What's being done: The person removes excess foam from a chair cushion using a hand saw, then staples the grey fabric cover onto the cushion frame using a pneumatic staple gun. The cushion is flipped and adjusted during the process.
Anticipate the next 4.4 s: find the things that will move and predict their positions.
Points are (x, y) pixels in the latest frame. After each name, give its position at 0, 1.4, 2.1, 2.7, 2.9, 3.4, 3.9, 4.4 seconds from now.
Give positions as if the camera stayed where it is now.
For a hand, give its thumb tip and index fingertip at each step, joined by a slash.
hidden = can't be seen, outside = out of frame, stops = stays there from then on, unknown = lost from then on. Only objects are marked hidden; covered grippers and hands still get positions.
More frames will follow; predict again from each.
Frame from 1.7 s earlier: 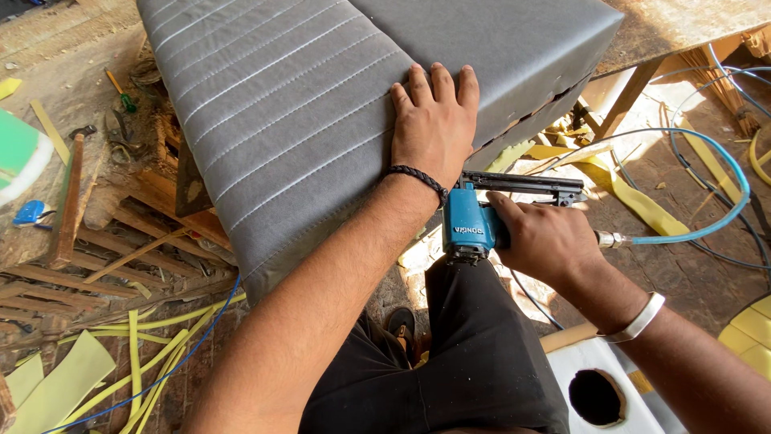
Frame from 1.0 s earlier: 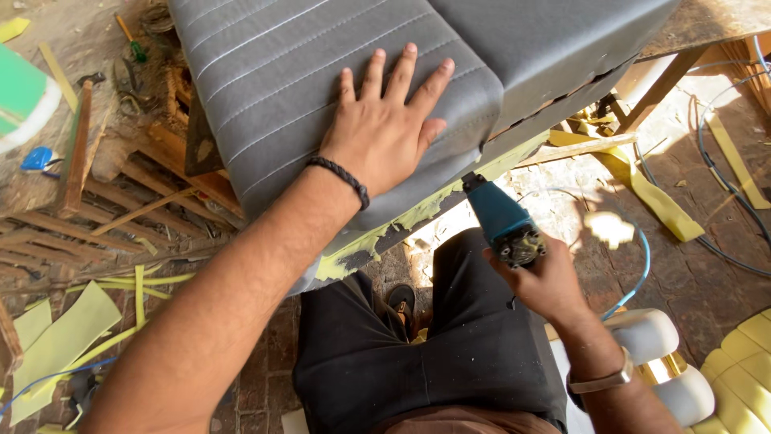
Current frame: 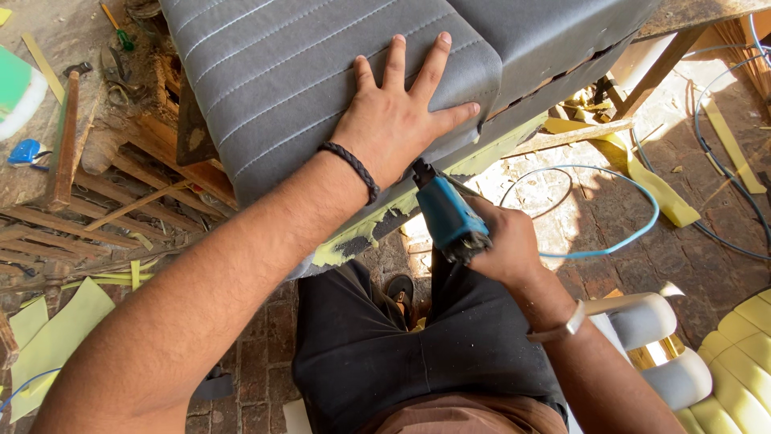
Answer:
grey upholstered chair cushion: (385, 78) (385, 78) (385, 78) (385, 78) (385, 78) (385, 78) (385, 78) (366, 92)
blue pneumatic staple gun with air hose: (449, 213) (397, 264) (404, 249) (427, 264) (438, 262) (428, 273) (426, 261) (442, 85)
left hand: (414, 131)/(471, 101) (345, 198)/(379, 106) (360, 184)/(369, 99) (365, 193)/(350, 99) (369, 183)/(346, 96) (323, 259)/(304, 274) (321, 243)/(289, 239) (329, 224)/(313, 239)
right hand: (462, 245)/(462, 198) (405, 292)/(400, 235) (411, 275)/(413, 227) (429, 293)/(432, 238) (436, 291)/(440, 234) (435, 297)/(428, 244) (426, 291)/(425, 234) (471, 141)/(458, 55)

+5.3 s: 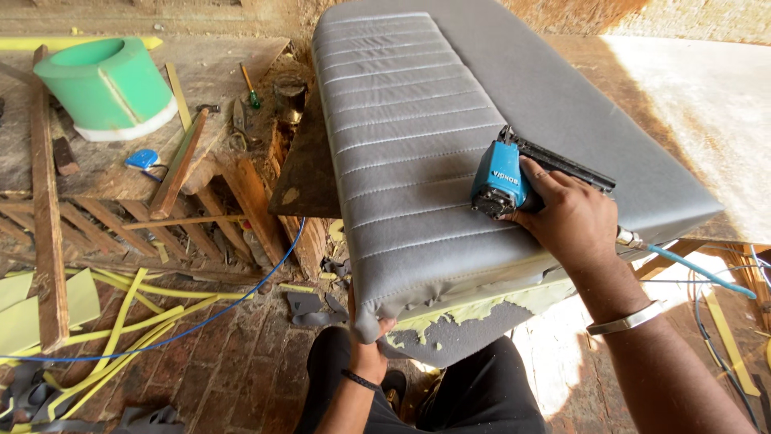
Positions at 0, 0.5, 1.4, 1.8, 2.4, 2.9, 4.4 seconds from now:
grey upholstered chair cushion: (482, 163) (421, 117) (570, 88) (551, 81) (548, 78) (563, 81) (597, 73)
blue pneumatic staple gun with air hose: (520, 176) (570, 52) outside outside outside outside (676, 131)
left hand: (391, 321)/(377, 289) (305, 110)/(303, 97) outside (655, 13)/(697, 21) (660, 53)/(627, 70) (648, 63)/(632, 73) outside/(547, 19)
right hand: (506, 218)/(525, 157) (540, 87)/(578, 68) outside outside outside (715, 140)/(737, 149) (629, 176)/(661, 178)

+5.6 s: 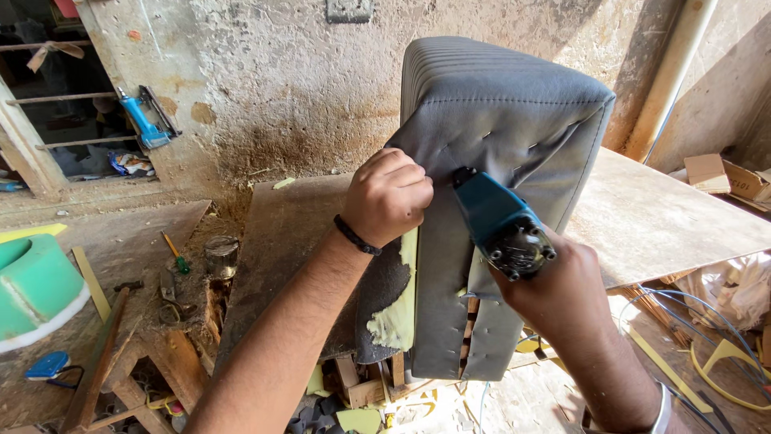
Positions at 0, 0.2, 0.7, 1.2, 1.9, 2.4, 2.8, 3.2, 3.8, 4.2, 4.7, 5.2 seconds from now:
grey upholstered chair cushion: (482, 199) (484, 195) (485, 197) (481, 203) (465, 221) (465, 221) (465, 221) (456, 203) (462, 232) (495, 225) (475, 210) (460, 256)
blue pneumatic staple gun with air hose: (500, 223) (526, 215) (499, 197) (527, 225) (540, 309) (565, 365) (558, 360) (548, 359) (564, 270) (612, 277) (573, 271) (443, 398)
left hand: (418, 183)/(418, 196) (430, 181)/(423, 193) (429, 176)/(416, 195) (417, 180)/(401, 201) (408, 206)/(423, 215) (507, 404)/(490, 348) (372, 297)/(337, 278) (387, 281)/(377, 302) (408, 282)/(400, 306) (482, 361)/(478, 393) (543, 223)/(482, 165) (470, 210)/(500, 200)
right hand: (494, 257)/(511, 245) (504, 253)/(514, 249) (511, 232)/(533, 239) (506, 270)/(515, 263) (516, 330)/(511, 306) (553, 394)/(519, 358) (527, 385)/(536, 387) (508, 378)/(522, 371) (515, 273)/(536, 271) (575, 276)/(579, 270) (548, 265)/(537, 273) (426, 365)/(425, 388)

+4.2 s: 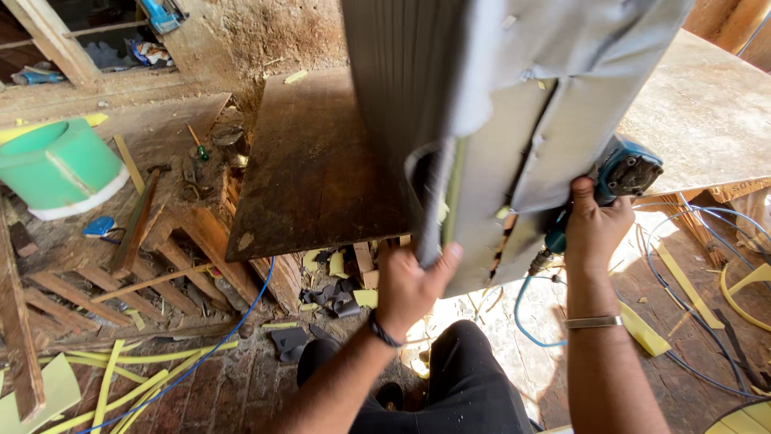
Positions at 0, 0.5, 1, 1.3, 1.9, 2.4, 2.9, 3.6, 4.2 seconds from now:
grey upholstered chair cushion: (494, 115) (470, 94) (447, 146) (438, 155) (428, 166) (433, 170) (420, 157) (391, 174) (391, 174)
blue pneumatic staple gun with air hose: (617, 178) (575, 170) (420, 280) (448, 350) (526, 156) (480, 180) (491, 157) (438, 163) (438, 163)
left hand: (454, 249)/(446, 276) (521, 102)/(458, 28) (462, 95)/(494, 82) (422, 200)/(446, 187) (317, 150)/(279, 149) (311, 169)/(284, 186) (295, 233)/(302, 230) (376, 298)/(358, 282) (465, 176)/(481, 175)
right hand: (579, 177)/(589, 172) (552, 165)/(541, 174) (415, 255)/(412, 274) (444, 322)/(440, 326) (527, 194)/(521, 136) (459, 238)/(492, 177) (477, 217)/(502, 153) (501, 285)/(518, 266) (482, 264)/(484, 253)

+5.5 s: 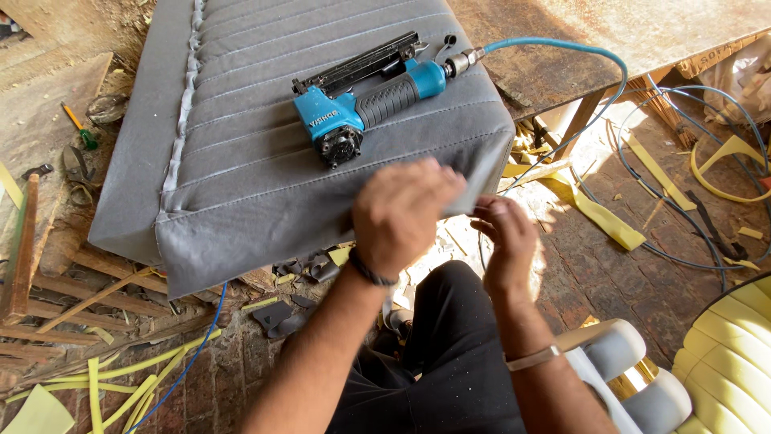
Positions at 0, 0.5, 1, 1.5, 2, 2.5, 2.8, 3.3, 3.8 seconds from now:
blue pneumatic staple gun with air hose: (355, 104) (355, 104) (355, 104) (355, 104) (353, 107) (497, 244) (492, 235) (490, 239) (476, 232)
left hand: (441, 177)/(453, 171) (480, 164)/(490, 118) (464, 182)/(488, 102) (424, 210)/(451, 184) (432, 208)/(461, 179) (436, 208)/(465, 181) (427, 210)/(458, 185) (424, 212)/(453, 186) (262, 233)/(185, 239)
right hand: (495, 203)/(479, 197) (454, 187)/(447, 205) (456, 187)/(453, 204) (456, 188)/(452, 201) (389, 119)/(342, 46) (510, 282)/(505, 216) (514, 276)/(500, 217) (505, 267)/(491, 217) (482, 265)/(492, 217)

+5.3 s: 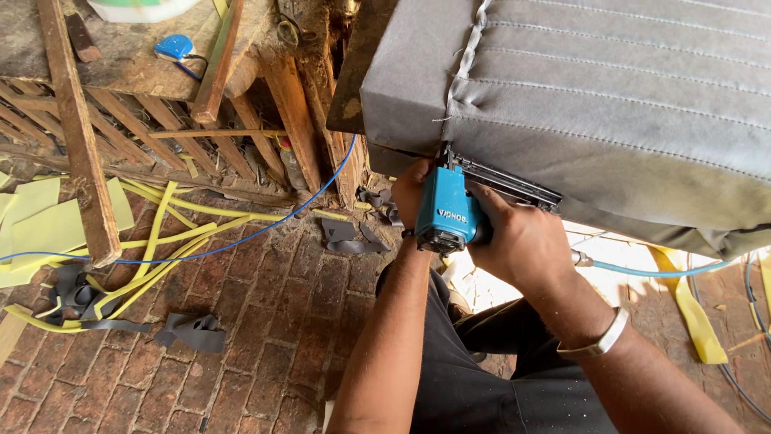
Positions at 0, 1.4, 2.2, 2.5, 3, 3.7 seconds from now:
grey upholstered chair cushion: (572, 102) (572, 102) (572, 102) (572, 102) (582, 82) (586, 85)
blue pneumatic staple gun with air hose: (464, 205) (532, 260) (480, 211) (574, 257) (616, 239) (689, 244)
left hand: (441, 167)/(443, 174) (458, 156)/(465, 175) (434, 152)/(429, 165) (549, 100)/(542, 61) (614, 160)/(650, 114) (682, 180)/(677, 177)
right hand: (477, 235)/(469, 179) (536, 305)/(539, 260) (499, 245)/(499, 201) (536, 264)/(554, 257) (585, 216)/(627, 225) (666, 229)/(668, 237)

